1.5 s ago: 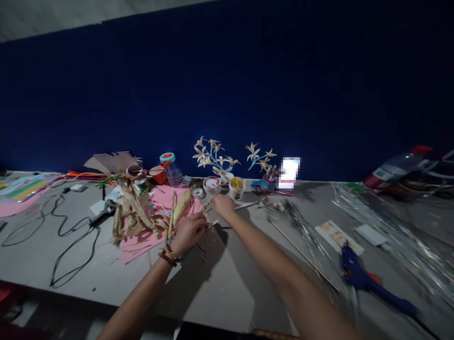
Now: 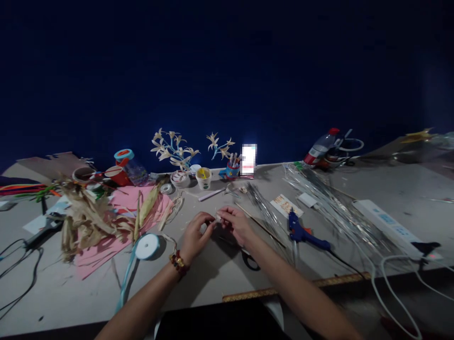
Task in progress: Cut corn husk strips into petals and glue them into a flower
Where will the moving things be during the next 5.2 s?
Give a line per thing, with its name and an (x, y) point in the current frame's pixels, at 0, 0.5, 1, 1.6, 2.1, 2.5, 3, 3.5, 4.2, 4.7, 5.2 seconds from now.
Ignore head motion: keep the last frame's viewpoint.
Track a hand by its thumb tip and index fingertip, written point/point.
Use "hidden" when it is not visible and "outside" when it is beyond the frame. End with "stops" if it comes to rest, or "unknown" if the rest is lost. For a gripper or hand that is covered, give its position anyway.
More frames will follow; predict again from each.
narrow corn husk strip: hidden hidden hidden (181, 205) (201, 234) (215, 228) (207, 247) (210, 244) (215, 241) (218, 242) (211, 236)
small corn husk petal: (217, 219) (218, 199) (218, 184) hidden hidden hidden hidden hidden hidden hidden hidden
left hand: (213, 222)/(215, 223) (209, 231)/(213, 235) (209, 236)/(212, 241) (175, 211)/(177, 211) (189, 241)/(193, 233) (178, 248)/(181, 239) (210, 242)/(212, 249) (210, 241)/(210, 251) (216, 245)/(213, 249) (221, 250)/(218, 257) (214, 246)/(212, 249)

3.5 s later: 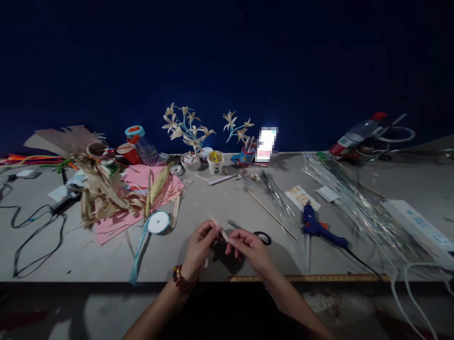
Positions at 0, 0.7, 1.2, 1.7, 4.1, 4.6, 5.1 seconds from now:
black-handled scissors: (253, 233) (253, 233) (253, 233) (253, 237) (248, 238) (241, 240) (249, 241)
narrow corn husk strip: (220, 229) (224, 226) (228, 227) (222, 222) hidden hidden (207, 227)
left hand: (220, 226)/(219, 235) (226, 230)/(222, 234) (231, 236)/(228, 242) (224, 231)/(221, 234) unknown
right hand: (229, 238)/(230, 243) (227, 239)/(229, 245) (227, 228)/(231, 233) (260, 243)/(259, 241) (248, 243)/(248, 240) (244, 246)/(246, 241) (250, 248)/(249, 248)

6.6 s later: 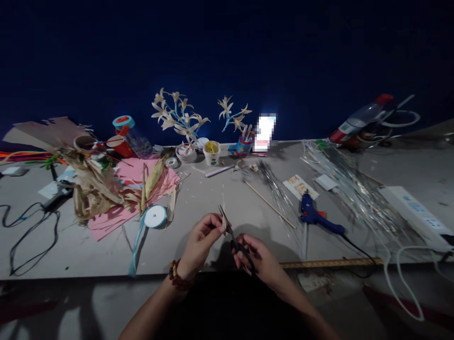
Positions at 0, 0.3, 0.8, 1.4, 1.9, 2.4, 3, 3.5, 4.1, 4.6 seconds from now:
black-handled scissors: (233, 238) (233, 237) (238, 222) (244, 212) (240, 232) (236, 242) (237, 244) (243, 232) (238, 241) (238, 241)
narrow corn husk strip: (224, 221) (224, 223) (220, 227) (223, 226) (215, 219) (215, 220) (215, 219) (219, 219) (221, 222) (221, 223)
left hand: (225, 227)/(221, 231) (225, 227)/(220, 231) (222, 229)/(217, 232) (218, 222)/(219, 223) (218, 221)/(217, 225) (220, 223)/(217, 228) (220, 221)/(215, 226) (224, 223)/(218, 226) (227, 225)/(221, 230) (228, 227)/(222, 233)
right hand: (235, 249)/(236, 253) (234, 249)/(239, 254) (230, 236)/(238, 232) (227, 229)/(236, 220) (237, 245)/(240, 237) (232, 257)/(239, 251) (230, 258)/(244, 254) (236, 244)/(242, 240) (233, 256)/(245, 250) (234, 258)/(246, 251)

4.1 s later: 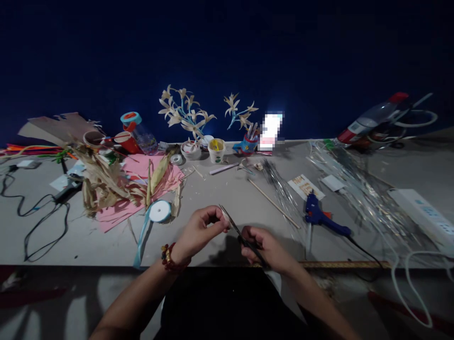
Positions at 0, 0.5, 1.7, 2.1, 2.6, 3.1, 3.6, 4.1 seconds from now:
black-handled scissors: (241, 237) (242, 238) (252, 206) (255, 207) (249, 220) (243, 238) stops
narrow corn husk strip: (225, 218) (225, 219) (233, 225) (230, 218) (221, 215) (223, 215) (222, 217) (221, 219)
right hand: (236, 252)/(248, 246) (237, 254)/(249, 248) (235, 224)/(245, 215) (236, 220)/(243, 212) (242, 232)/(246, 227) (238, 253)/(246, 247) (236, 257)/(249, 250) (235, 257)/(252, 253)

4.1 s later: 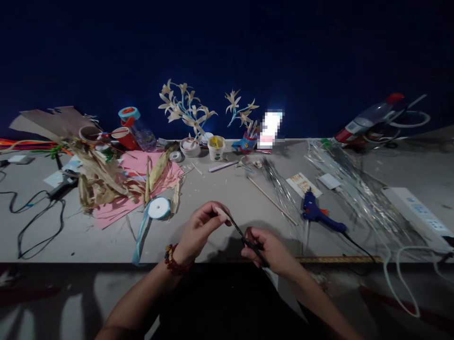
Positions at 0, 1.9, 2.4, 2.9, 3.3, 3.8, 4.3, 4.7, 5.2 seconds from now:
black-handled scissors: (244, 237) (245, 238) (244, 238) (249, 224) (248, 216) (246, 220) (243, 227) stops
narrow corn husk strip: (222, 215) (226, 220) (225, 219) (224, 220) (226, 221) (233, 237) (235, 227) (235, 223) (237, 223)
left hand: (226, 216)/(225, 219) (232, 223)/(227, 227) (232, 224)/(228, 228) (228, 222)/(224, 227) (230, 223)/(226, 227) (235, 240)/(234, 241) (234, 227)/(230, 231) (233, 224)/(232, 229) (229, 223)/(232, 224)
right hand: (235, 253)/(251, 249) (241, 256)/(254, 248) (238, 256)/(255, 248) (242, 232)/(254, 233) (254, 226)/(254, 216) (241, 231)/(231, 229) (240, 228)/(239, 231) (238, 223)/(239, 227) (242, 220)/(243, 226)

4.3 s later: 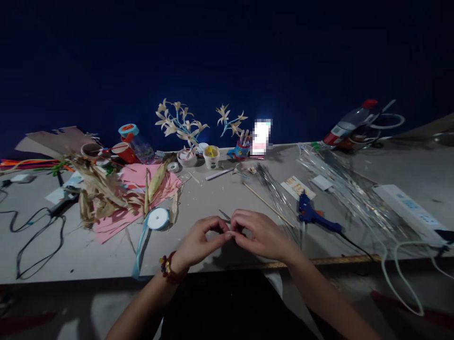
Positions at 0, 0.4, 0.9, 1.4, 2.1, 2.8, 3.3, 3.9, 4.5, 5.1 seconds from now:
narrow corn husk strip: (231, 232) (230, 228) (232, 227) (230, 225) (230, 223) (227, 218) (222, 211) (224, 211) (221, 211) (224, 208)
left hand: (230, 232)/(227, 236) (228, 229)/(228, 234) (225, 228)/(228, 229) (225, 224)/(227, 227) (224, 221)/(227, 226) (222, 219)/(225, 224) (218, 212)/(220, 216) stops
right hand: (236, 233)/(235, 236) (234, 228)/(235, 231) (237, 225)/(238, 231) (236, 224)/(237, 230) (235, 222)/(235, 227) (233, 214)/(231, 219) (225, 211)/(224, 213) (228, 208)/(228, 212) (237, 203)/(235, 206) (231, 209)/(230, 209)

